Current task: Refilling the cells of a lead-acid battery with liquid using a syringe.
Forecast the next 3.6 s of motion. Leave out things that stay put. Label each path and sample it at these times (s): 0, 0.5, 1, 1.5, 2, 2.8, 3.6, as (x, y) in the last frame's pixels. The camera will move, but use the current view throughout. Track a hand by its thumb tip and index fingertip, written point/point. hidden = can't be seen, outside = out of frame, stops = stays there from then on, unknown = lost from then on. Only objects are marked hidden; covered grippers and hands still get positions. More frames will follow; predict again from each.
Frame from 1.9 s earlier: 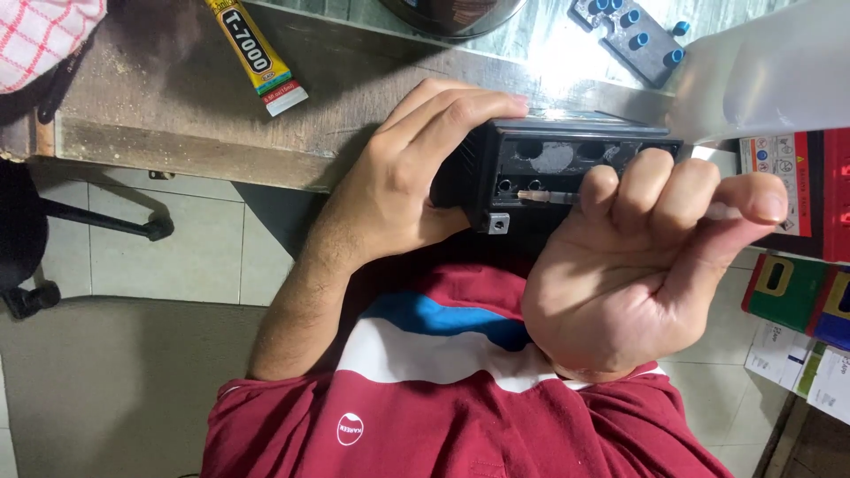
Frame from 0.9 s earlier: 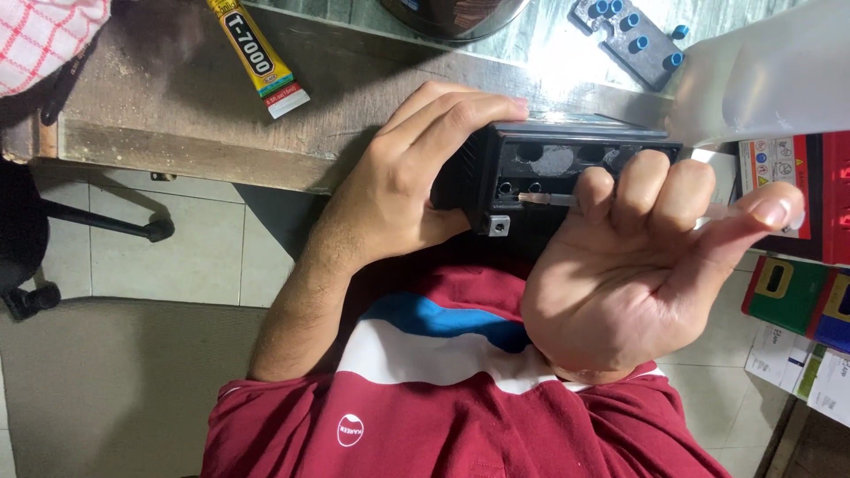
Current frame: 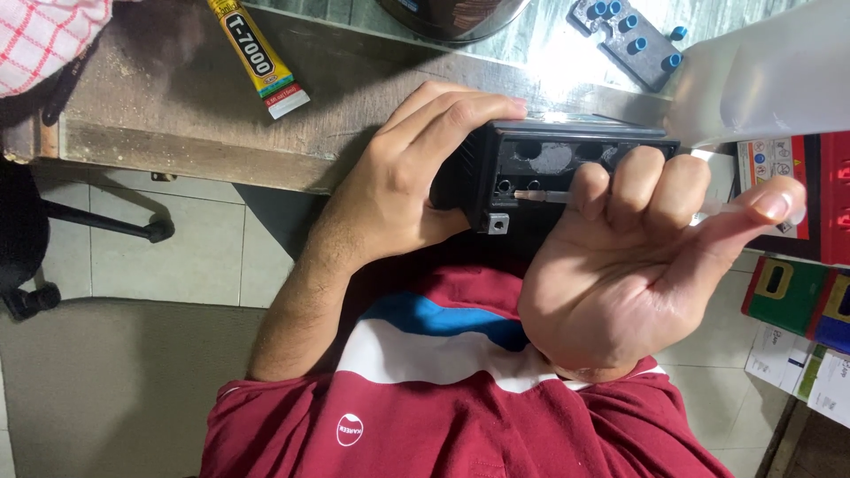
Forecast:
thin clear plastic syringe: (624, 203) (636, 210) (651, 221) (651, 230) (687, 234) (636, 178) (683, 210)
left hand: (514, 213)/(518, 114) (512, 210)/(518, 114) (503, 194)/(520, 113) (494, 193)/(521, 110) (478, 186)/(528, 107) (474, 191)/(522, 107) (470, 195)/(522, 107)
right hand: (755, 226)/(755, 202) (810, 251)/(766, 232) outside/(766, 307) (798, 305)/(782, 292) outside (765, 201)/(774, 194) outside

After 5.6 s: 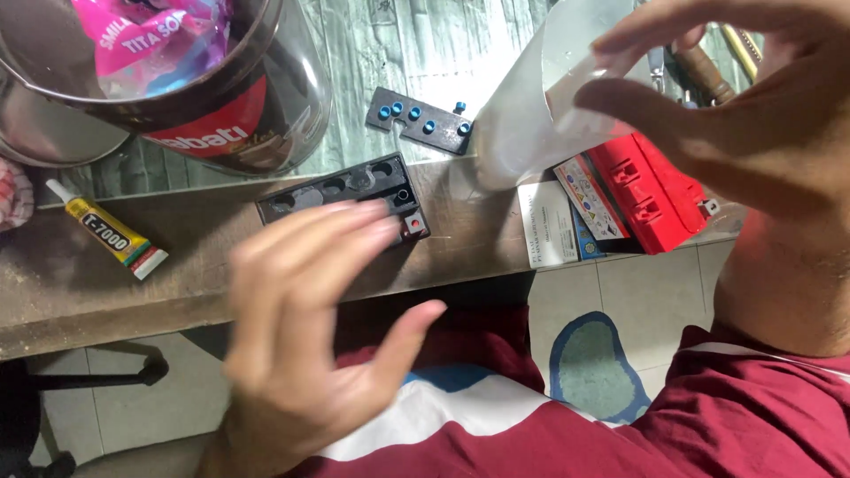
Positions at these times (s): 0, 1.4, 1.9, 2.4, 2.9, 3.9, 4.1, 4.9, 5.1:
thin clear plastic syringe: (591, 69) (586, 133) (594, 128) (600, 121) (608, 118) (626, 112) (628, 113) (638, 115) (638, 114)
left hand: (434, 290)/(369, 225) (544, 141)/(615, 81) (545, 139)/(574, 129) (550, 137)/(575, 131) (557, 146)/(577, 129) (613, 148)/(633, 91) (633, 138)/(636, 78) (610, 148)/(632, 99) (615, 145)/(624, 100)
right hand: (573, 81)/(609, 51) (568, 117)/(611, 118) (595, 108)/(636, 104) (603, 101)/(645, 71) (642, 46)/(718, 41) (644, 52)/(682, 57) (636, 54)/(683, 63) (655, 58)/(693, 72) (654, 59)/(689, 71)

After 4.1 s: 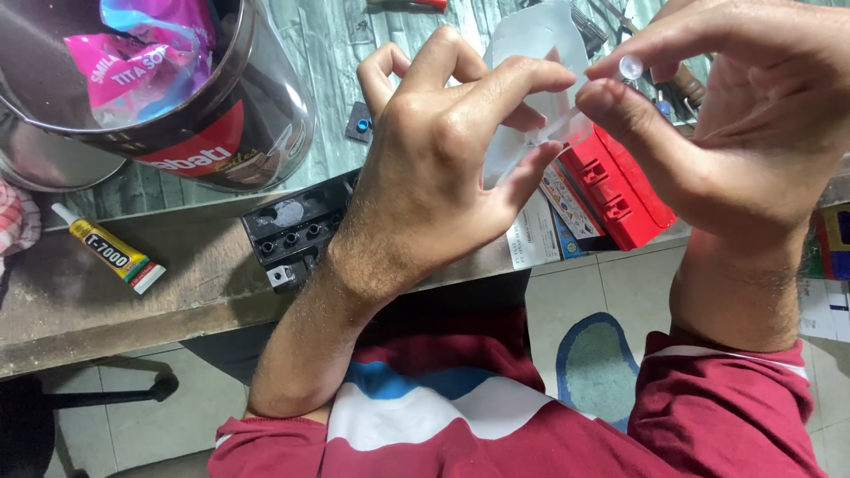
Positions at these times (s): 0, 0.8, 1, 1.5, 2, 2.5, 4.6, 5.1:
black lead-acid battery: (315, 230) (315, 230) (315, 230) (315, 230) (315, 230) hidden (315, 255) (313, 257)
thin clear plastic syringe: (568, 119) (575, 121) (574, 120) (567, 120) (564, 119) (562, 85) hidden hidden
left hand: (572, 142)/(566, 87) (556, 152)/(565, 107) (559, 149)/(558, 108) (572, 141)/(565, 96) (573, 151)/(573, 90) (454, 218)/(432, 174) (317, 309)/(245, 232) (313, 313)/(241, 233)
right hand: (574, 65)/(616, 71) (583, 68)/(622, 79) (582, 69)/(618, 78) (571, 67)/(617, 76) (571, 66)/(614, 69) outside/(644, 12) unknown

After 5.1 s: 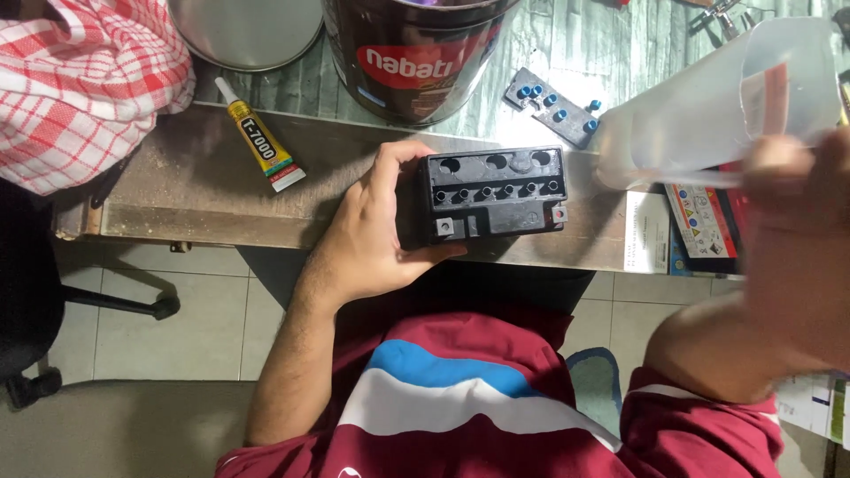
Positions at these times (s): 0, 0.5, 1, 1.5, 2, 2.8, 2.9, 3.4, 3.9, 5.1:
thin clear plastic syringe: hidden (649, 170) (627, 162) (622, 170) (617, 172) (588, 166) (587, 166) (590, 171) (629, 176) (617, 169)

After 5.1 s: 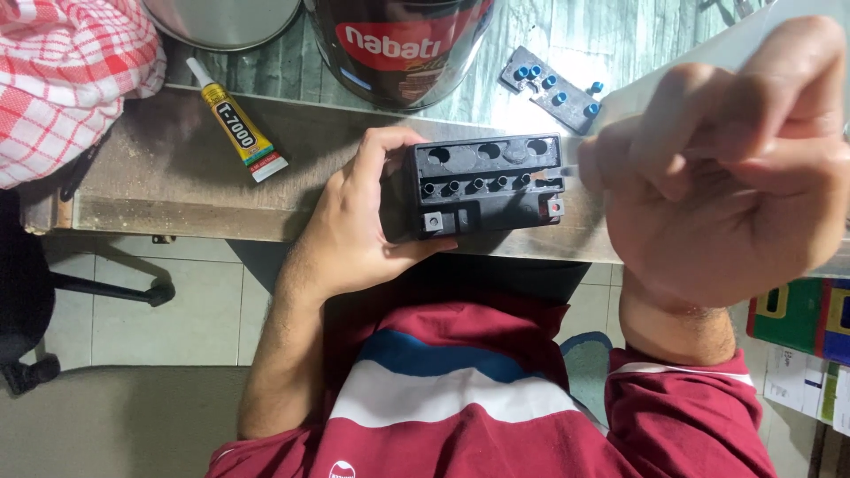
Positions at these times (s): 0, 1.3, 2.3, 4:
black lead-acid battery: (485, 186) (486, 185) (479, 185) (489, 168)
thin clear plastic syringe: (618, 165) (632, 164) (553, 177) outside
left hand: (457, 244)/(419, 142) (457, 244)/(418, 140) (457, 246)/(415, 143) (546, 288)/(518, 277)
right hand: (740, 140)/(745, 140) (740, 133)/(769, 142) (644, 163)/(651, 176) outside

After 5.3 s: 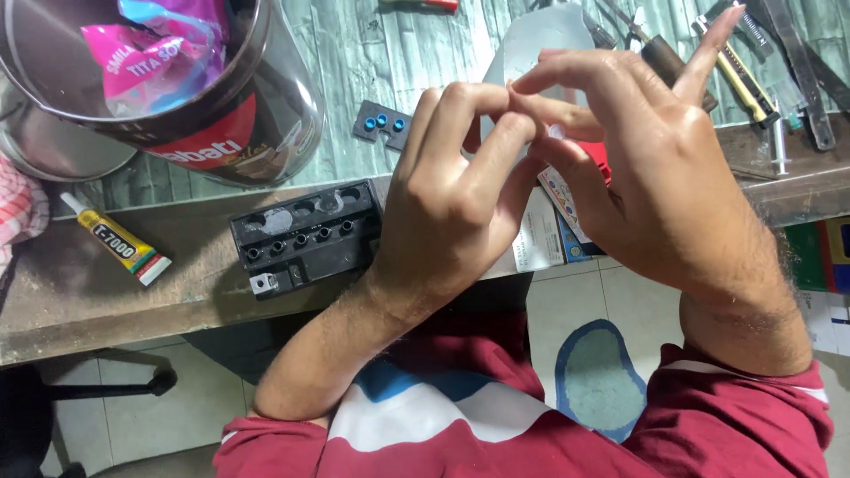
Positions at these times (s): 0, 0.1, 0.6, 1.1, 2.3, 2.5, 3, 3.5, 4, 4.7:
thin clear plastic syringe: (525, 117) (529, 117) (547, 132) (554, 134) (554, 139) (549, 138) (546, 137) (558, 138) stops
left hand: (540, 126)/(530, 129) (530, 122)/(522, 136) (531, 130)/(524, 149) (562, 163)/(553, 92) (542, 154)/(549, 117) (535, 152)/(542, 122) (539, 152)/(545, 122) (544, 149)/(554, 130) (545, 148)/(553, 131) (564, 155)/(562, 136)
right hand: (536, 131)/(534, 88) (540, 136)/(528, 104) (538, 127)/(552, 120) (551, 119)/(553, 128) (552, 123)/(567, 131) (542, 129)/(561, 131) (539, 128)/(560, 125) (559, 102)/(577, 120) (568, 109)/(582, 123) (544, 105)/(579, 135)

